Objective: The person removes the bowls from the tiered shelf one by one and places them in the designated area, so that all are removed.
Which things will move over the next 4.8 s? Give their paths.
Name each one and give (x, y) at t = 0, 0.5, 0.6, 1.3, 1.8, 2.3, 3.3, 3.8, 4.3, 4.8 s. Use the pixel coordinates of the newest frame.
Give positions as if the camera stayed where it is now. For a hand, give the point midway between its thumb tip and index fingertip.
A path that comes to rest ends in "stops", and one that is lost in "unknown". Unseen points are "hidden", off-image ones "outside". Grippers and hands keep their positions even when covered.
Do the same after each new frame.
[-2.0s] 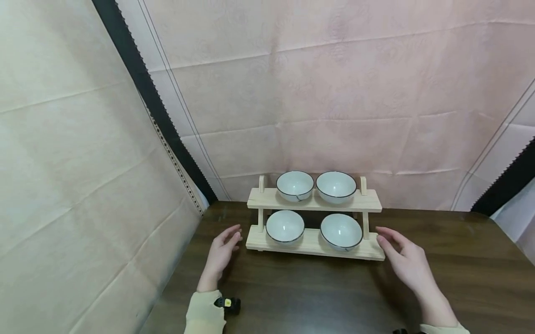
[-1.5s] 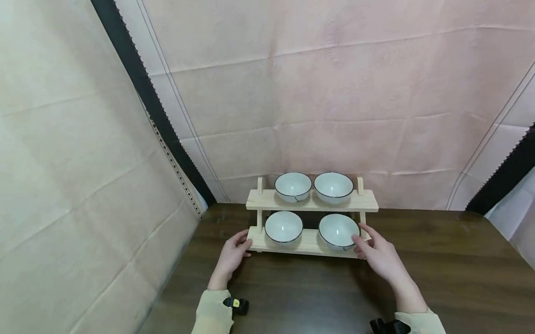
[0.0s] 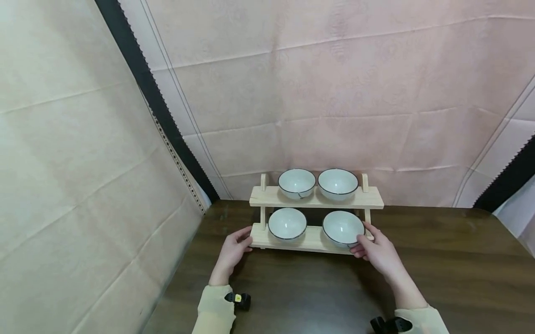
white bowl with dark rim: (344, 229) (344, 229) (343, 230) (339, 244) (327, 254) (315, 266) (281, 280) (271, 277) (269, 275) (266, 276)
right hand: (358, 229) (359, 229) (360, 229) (352, 239) (341, 249) (327, 256) (291, 268) (284, 265) (281, 263) (278, 264)

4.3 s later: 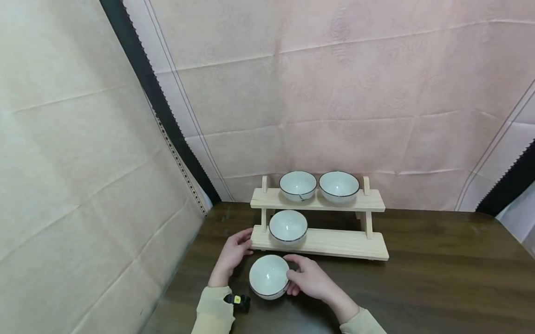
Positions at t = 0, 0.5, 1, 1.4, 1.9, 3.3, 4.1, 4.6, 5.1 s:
right hand: (282, 265) (279, 266) (276, 265) (276, 265) (276, 264) (295, 255) (312, 241) (306, 226) (303, 226)

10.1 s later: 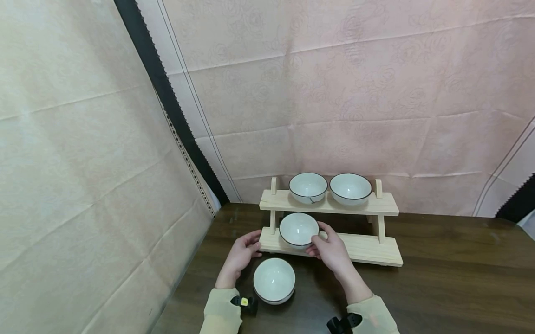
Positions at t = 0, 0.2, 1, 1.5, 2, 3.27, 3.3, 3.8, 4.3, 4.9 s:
white bowl with dark rim: (299, 231) (299, 231) (298, 233) (298, 231) (298, 233) (313, 253) (314, 253) (322, 263) (325, 277) (324, 290)
right hand: (313, 229) (313, 229) (312, 230) (312, 229) (314, 230) (325, 243) (326, 243) (333, 252) (333, 262) (328, 273)

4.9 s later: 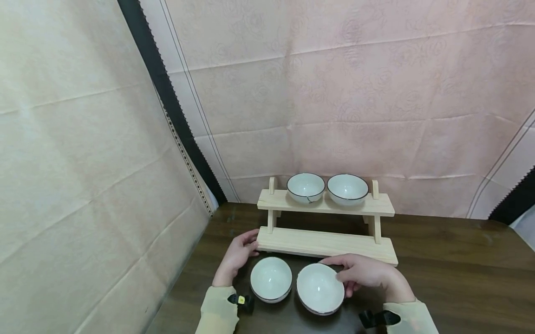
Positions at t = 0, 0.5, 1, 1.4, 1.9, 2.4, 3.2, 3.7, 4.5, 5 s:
right hand: (324, 272) (323, 274) (322, 270) (323, 270) (326, 271) (330, 267) (330, 266) (333, 239) (372, 205) (372, 186)

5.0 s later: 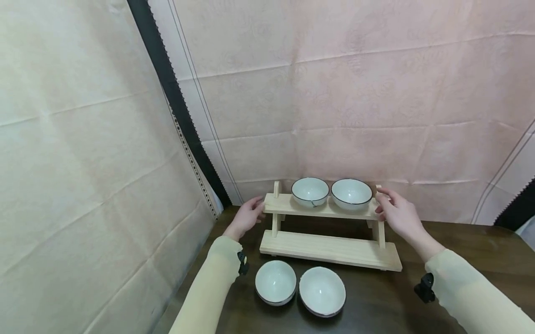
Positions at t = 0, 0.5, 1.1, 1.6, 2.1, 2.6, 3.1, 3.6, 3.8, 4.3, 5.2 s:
white bowl with dark rim: (351, 195) (351, 195) (351, 195) (351, 195) (352, 194) (351, 194) (352, 195) (355, 195) (355, 196) (358, 198) (355, 214)
right hand: (375, 191) (367, 190) (366, 191) (366, 192) (366, 192) (366, 192) (366, 192) (370, 195) (372, 198) (372, 201) (371, 217)

